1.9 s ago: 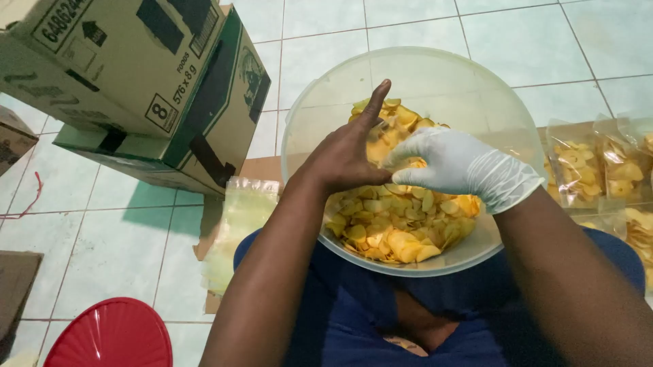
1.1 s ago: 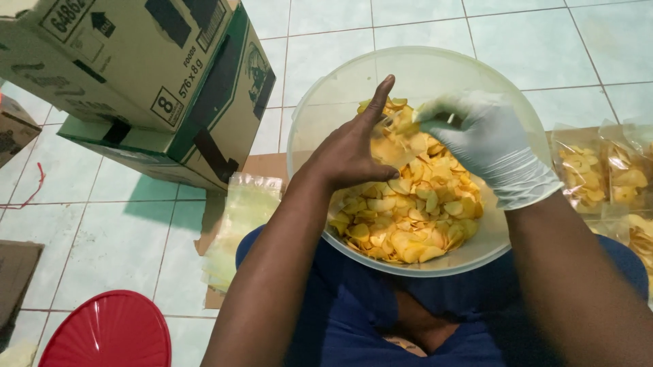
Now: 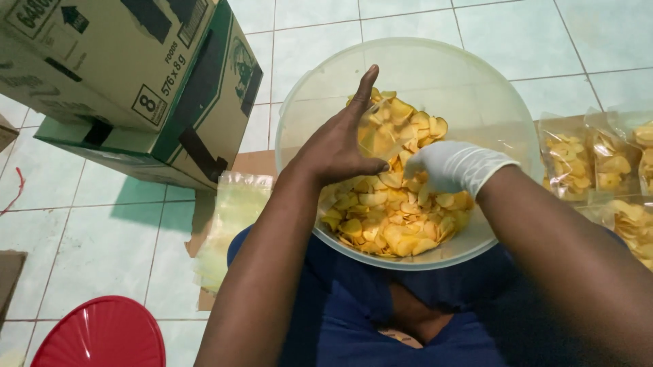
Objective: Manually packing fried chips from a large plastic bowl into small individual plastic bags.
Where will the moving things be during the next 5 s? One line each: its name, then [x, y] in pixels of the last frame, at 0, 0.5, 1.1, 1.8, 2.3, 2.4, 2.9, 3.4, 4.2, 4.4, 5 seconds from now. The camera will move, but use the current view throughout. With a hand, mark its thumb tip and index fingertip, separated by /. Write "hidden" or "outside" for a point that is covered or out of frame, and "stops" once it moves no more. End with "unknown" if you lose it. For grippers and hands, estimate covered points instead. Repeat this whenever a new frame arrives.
handful of yellow fried chips: hidden hidden hidden hidden [428, 135] [430, 124] [437, 101] [434, 93] [416, 100] [410, 103] [397, 114]
left hand: [375, 172]/[375, 68] [375, 173]/[373, 69] [375, 170]/[375, 69] [375, 172]/[375, 69] [376, 171]/[375, 69] [377, 171]/[374, 69] [376, 171]/[374, 70] [377, 173]/[374, 70] [386, 166]/[373, 70] [386, 165]/[374, 71] [377, 173]/[374, 69]
right hand: [437, 190]/[410, 180] [425, 180]/[422, 179] [448, 206]/[429, 201] [441, 194]/[426, 194] [438, 158]/[433, 150] [436, 149]/[432, 137] [435, 114]/[427, 93] [441, 108]/[434, 80] [414, 107]/[417, 81] [409, 114]/[411, 84] [413, 125]/[399, 99]

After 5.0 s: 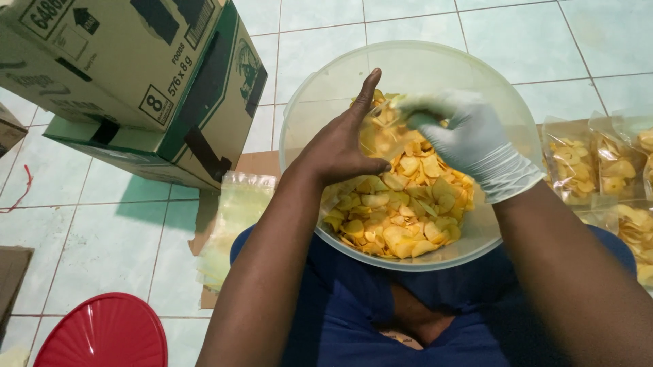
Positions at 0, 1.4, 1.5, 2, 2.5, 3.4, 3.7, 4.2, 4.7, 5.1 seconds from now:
small clear plastic bag of chips: [384, 133] [380, 145] [372, 139] [387, 135] [377, 119] [372, 124] [371, 126] [368, 119] [373, 125] [380, 116]
left hand: [380, 173]/[378, 69] [356, 109]/[356, 83] [350, 102]/[348, 87] [375, 109]/[365, 105] [340, 85]/[333, 87] [344, 85]/[342, 89] [335, 77]/[331, 84] [324, 82]/[333, 89] [352, 90]/[348, 72] [396, 170]/[363, 53]
right hand: [416, 125]/[402, 99] [430, 95]/[432, 66] [416, 107]/[423, 60] [405, 123]/[407, 111] [428, 96]/[423, 98] [414, 107]/[413, 114] [425, 101]/[416, 100] [408, 105]/[405, 103] [402, 113]/[407, 112] [406, 122]/[403, 119]

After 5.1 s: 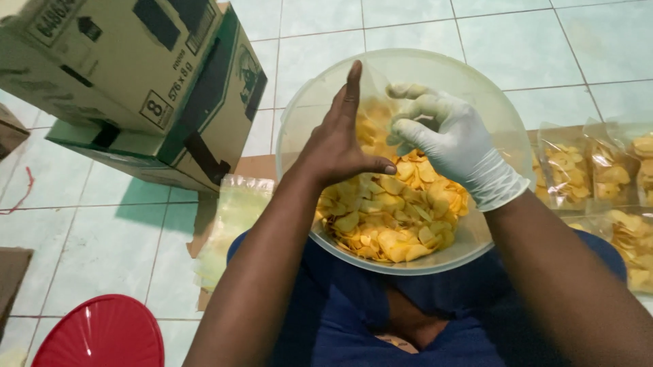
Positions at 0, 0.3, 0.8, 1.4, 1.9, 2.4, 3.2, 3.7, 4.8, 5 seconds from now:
small clear plastic bag of chips: [373, 124] [375, 124] [376, 122] [376, 134] [374, 137] [370, 144] stops
handful of yellow fried chips: hidden hidden hidden hidden hidden [423, 160] [398, 105] [394, 109] [390, 114] [388, 115]
left hand: [391, 176]/[356, 64] [387, 172]/[352, 65] [378, 162]/[353, 60] [382, 176]/[369, 78] [373, 182]/[370, 76] [371, 182]/[366, 84] [364, 179]/[358, 85] stops
right hand: [399, 130]/[396, 127] [397, 142]/[393, 138] [414, 110]/[401, 103] [433, 186]/[418, 177] [427, 184]/[415, 174] [421, 162]/[418, 158] [410, 102]/[415, 97] [408, 102]/[409, 97] [404, 106]/[407, 109] [402, 109]/[408, 116]

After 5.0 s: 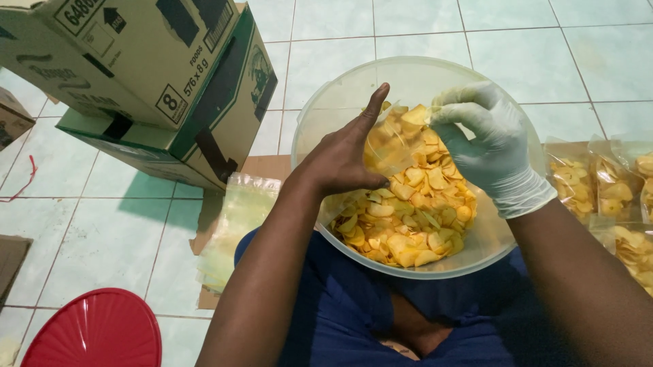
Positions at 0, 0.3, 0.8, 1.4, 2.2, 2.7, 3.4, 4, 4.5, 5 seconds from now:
handful of yellow fried chips: [415, 117] [399, 128] hidden hidden hidden hidden hidden hidden hidden hidden
handful of yellow fried chips: hidden hidden hidden hidden hidden hidden [436, 107] [408, 116] [420, 99] [415, 113]
left hand: [383, 180]/[384, 87] [382, 181]/[383, 87] [383, 182]/[382, 86] [382, 180]/[380, 86] [380, 180]/[379, 86] [383, 178]/[381, 85] [371, 186]/[376, 85] stops
right hand: [430, 112]/[436, 119] [415, 129]/[420, 137] [412, 149]/[406, 133] [436, 183]/[433, 176] [440, 250]/[432, 234] [442, 200]/[423, 192] [438, 125]/[432, 103] [415, 134]/[404, 117] [429, 111]/[419, 100] [425, 122]/[419, 105]

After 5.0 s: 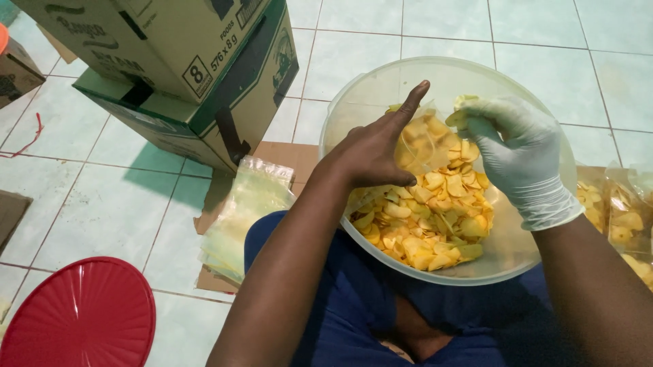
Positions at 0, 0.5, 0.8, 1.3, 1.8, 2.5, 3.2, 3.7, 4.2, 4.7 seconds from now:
handful of yellow fried chips: hidden hidden hidden hidden [461, 150] [467, 120] [480, 102] hidden hidden hidden
left hand: [396, 183]/[423, 82] [396, 183]/[422, 82] [410, 178]/[420, 82] [412, 178]/[423, 83] [395, 181]/[423, 81] [397, 184]/[422, 84] [396, 185]/[420, 82] [396, 184]/[421, 84] [412, 180]/[419, 86] [411, 176]/[416, 80]
right hand: [468, 125]/[466, 106] [483, 123]/[473, 111] [467, 184]/[464, 179] [458, 243]/[443, 230] [465, 166]/[466, 157] [460, 137]/[470, 101] [486, 109]/[491, 110] [492, 115]/[488, 99] [463, 162]/[457, 155] [450, 145]/[443, 117]

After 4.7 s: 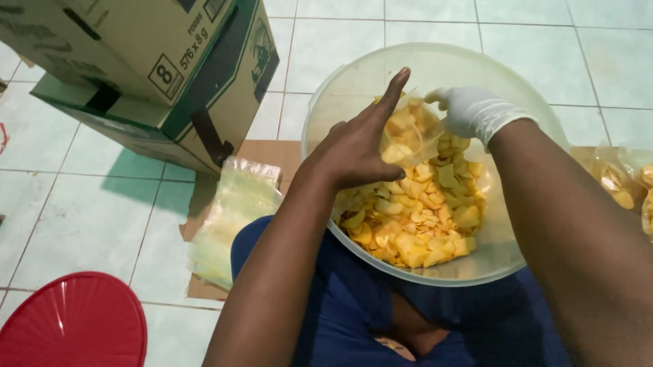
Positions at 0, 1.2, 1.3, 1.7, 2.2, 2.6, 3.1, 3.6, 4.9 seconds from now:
handful of yellow fried chips: hidden [458, 90] [479, 74] [491, 70] [466, 79] [461, 88] [435, 114] [434, 109] hidden
left hand: [400, 173]/[400, 71] [384, 180]/[400, 70] [385, 181]/[400, 71] [388, 180]/[404, 72] [388, 181]/[405, 72] [388, 180]/[404, 72] [387, 180]/[404, 71] [387, 180]/[403, 70] [392, 143]/[394, 102]
right hand: [439, 135]/[430, 106] [462, 99]/[454, 80] [483, 83]/[480, 54] [492, 77]/[509, 30] [458, 100]/[468, 61] [464, 107]/[468, 72] [453, 120]/[455, 97] [457, 118]/[456, 105] [457, 129]/[449, 118]

